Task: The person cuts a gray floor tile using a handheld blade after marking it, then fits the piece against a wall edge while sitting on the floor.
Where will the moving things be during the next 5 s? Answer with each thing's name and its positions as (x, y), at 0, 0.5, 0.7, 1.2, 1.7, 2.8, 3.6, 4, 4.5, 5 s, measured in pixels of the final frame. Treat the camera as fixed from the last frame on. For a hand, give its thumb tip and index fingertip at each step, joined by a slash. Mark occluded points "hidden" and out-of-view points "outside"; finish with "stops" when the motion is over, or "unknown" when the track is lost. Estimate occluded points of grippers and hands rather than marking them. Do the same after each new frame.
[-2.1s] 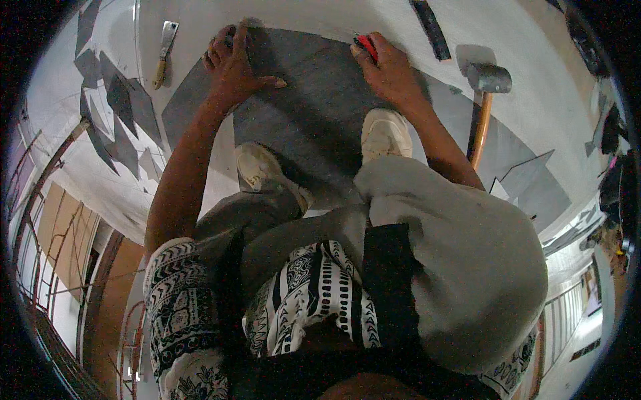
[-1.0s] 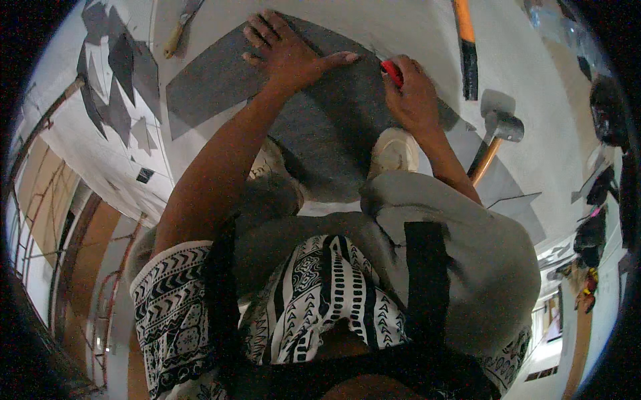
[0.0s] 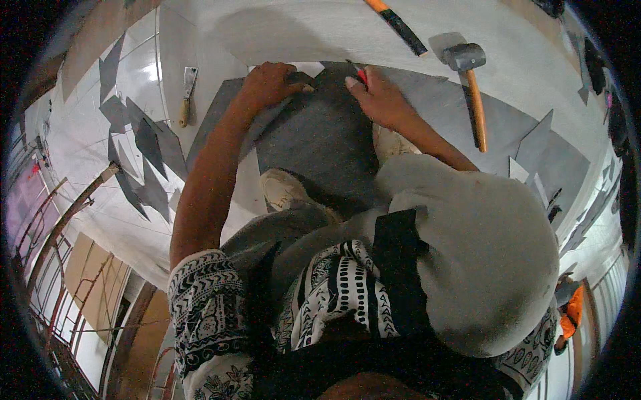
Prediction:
red utility knife: (361, 76) (319, 95) (315, 98) (305, 78) (305, 77) (348, 41) (325, 65) (371, 62) (367, 57) (360, 55)
long gray floor tile: (240, 103) (288, 94) (295, 103) (277, 79) (282, 77) (234, 91) (241, 110) (251, 97) stops
left hand: (306, 90)/(289, 77) (290, 94)/(276, 100) (294, 100)/(282, 108) (278, 84)/(273, 92) (283, 83)/(278, 89) (289, 38)/(268, 33) (246, 103)/(218, 97) (254, 96)/(225, 83) (256, 99)/(220, 94) (259, 94)/(224, 86)
right hand: (346, 80)/(361, 78) (318, 106)/(318, 92) (316, 110)/(309, 91) (309, 88)/(300, 74) (311, 84)/(307, 74) (321, 39)/(314, 33) (319, 70)/(326, 58) (356, 66)/(367, 56) (350, 63)/(357, 49) (345, 61)/(353, 48)

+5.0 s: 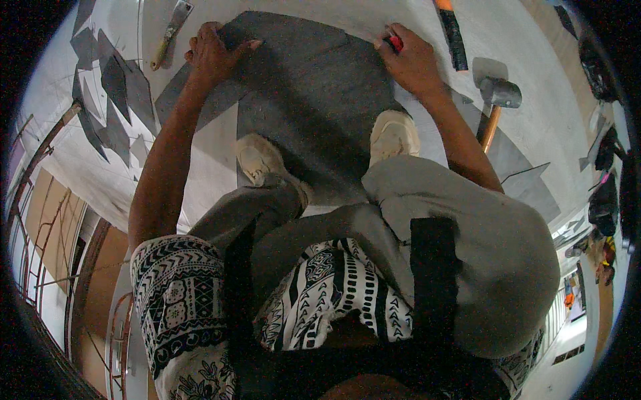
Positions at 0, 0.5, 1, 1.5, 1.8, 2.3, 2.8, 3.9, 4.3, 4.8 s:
red utility knife: (394, 41) (363, 29) (362, 24) (367, 18) (370, 22) (364, 42) (491, 111) (464, 5) hidden hidden
long gray floor tile: (250, 50) (238, 56) (228, 64) (219, 68) (228, 65) (225, 60) (186, 102) stops
claw hammer with orange and black handle: (445, 10) (445, 10) (445, 10) (445, 10) (445, 10) (445, 10) (445, 10) outside hidden hidden
left hand: (257, 46)/(217, 27) (274, 64)/(229, 25) (285, 68)/(229, 25) (255, 81)/(226, 26) (255, 85)/(233, 25) (248, 86)/(242, 37) (285, 60)/(247, 36) (269, 75)/(268, 62) (270, 87)/(268, 68) (246, 44)/(205, 89)
right hand: (374, 42)/(387, 28) (340, 36)/(361, 17) (342, 39)/(369, 24) (344, 33)/(371, 15) (347, 34)/(372, 15) (354, 45)/(369, 31) (476, 105)/(492, 110) (452, 12)/(465, 4) unknown

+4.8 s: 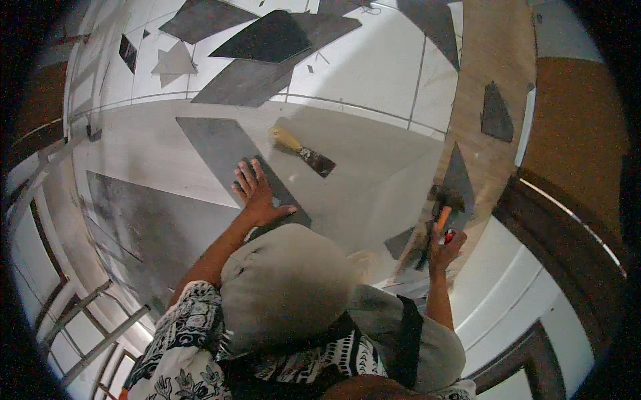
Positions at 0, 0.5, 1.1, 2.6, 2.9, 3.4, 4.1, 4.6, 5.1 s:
red utility knife: (449, 238) (454, 67) (489, 62) (478, 194) (446, 201) (388, 213) (311, 226) (340, 208) (351, 239)
gray tile with angled ends: hidden hidden hidden (126, 249) (131, 247) (118, 240) (180, 234) (232, 228) (246, 228)
left hand: (293, 204)/(251, 161) (293, 212)/(256, 164) (297, 219)/(260, 164) (150, 248)/(144, 247) (152, 245)/(148, 248) (138, 248)/(135, 249) (212, 240)/(219, 236) (212, 227)/(205, 219) (193, 194)/(157, 206)
right hand: (440, 222)/(451, 222) (445, 67)/(458, 63) (472, 62)/(481, 53) (438, 190)/(442, 177) (431, 192)/(436, 183) (424, 186)/(431, 185) (301, 242)/(306, 223) (328, 218)/(322, 205) (350, 242)/(342, 226)

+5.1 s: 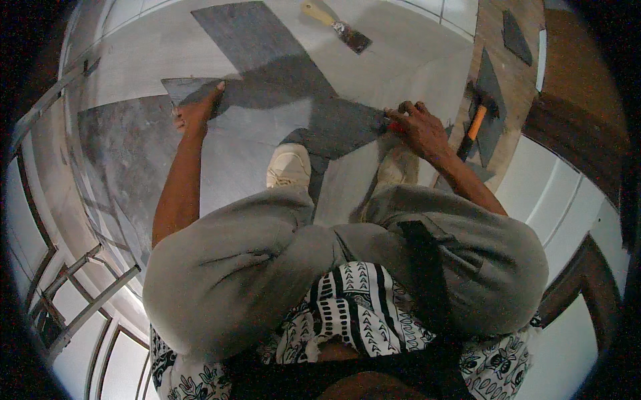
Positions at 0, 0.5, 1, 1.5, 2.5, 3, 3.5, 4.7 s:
red utility knife: (397, 124) (393, 130) (394, 128) (392, 132) (384, 131) (376, 132) (379, 129) (380, 138)
gray tile with angled ends: (280, 115) (283, 124) (276, 127) (270, 123) (266, 125) (264, 124) (278, 124) (269, 125)
left hand: (218, 89)/(170, 112) (222, 109)/(175, 132) (226, 110)/(180, 134) (232, 101)/(185, 125) (222, 95)/(181, 130) (221, 99)/(180, 127) (213, 93)/(176, 126) (222, 96)/(182, 131)
right hand: (396, 128)/(388, 111) (397, 137)/(388, 119) (395, 138)/(391, 117) (398, 144)/(393, 118) (391, 145)/(384, 115) (394, 142)/(379, 116) (387, 139)/(376, 115) (391, 148)/(379, 120)

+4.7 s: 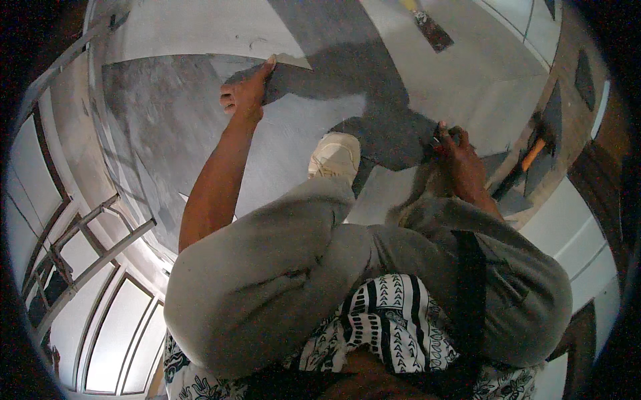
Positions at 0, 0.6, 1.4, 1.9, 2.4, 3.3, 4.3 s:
red utility knife: (438, 143) (438, 143) (438, 142) (443, 145) (442, 144) (348, 74) (332, 75)
gray tile with angled ends: (325, 105) (324, 104) (324, 103) (327, 106) (341, 107) (300, 96) (296, 96)
left hand: (276, 63)/(225, 94) (274, 61)/(221, 93) (275, 64)/(225, 93) (284, 63)/(229, 88) (337, 83)/(266, 78) (371, 101)/(306, 81) (350, 96)/(308, 85)
right hand: (446, 156)/(441, 126) (443, 156)/(440, 121) (443, 151)/(440, 121) (449, 154)/(445, 124) (453, 157)/(444, 124) (359, 89)/(361, 77) (340, 82)/(342, 74)

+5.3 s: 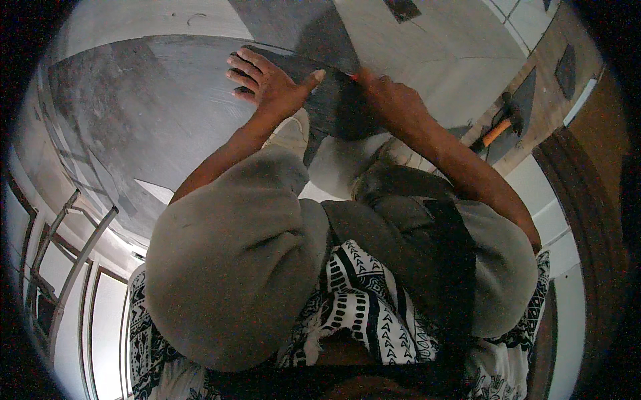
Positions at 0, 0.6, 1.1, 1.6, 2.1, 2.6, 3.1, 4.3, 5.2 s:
red utility knife: (355, 77) (369, 85) (378, 87) (403, 94) outside outside outside hidden (366, 75)
long gray floor tile: (301, 30) (301, 30) (301, 30) (301, 30) (301, 30) (288, 12) outside (314, 76) (307, 89)
gray tile with angled ends: (275, 82) (288, 86) (292, 88) (246, 111) (156, 75) (142, 106) stops
left hand: (321, 74)/(241, 54) (318, 75)/(239, 54) (322, 75)/(240, 55) (343, 102)/(338, 58) (167, 35)/(155, 28) (276, 58)/(256, 34) outside/(300, 3) outside/(268, 11) (255, 94)/(222, 58)
right hand: (370, 94)/(365, 77) (387, 102)/(379, 84) (395, 101)/(390, 88) (403, 112)/(412, 95) outside outside unknown

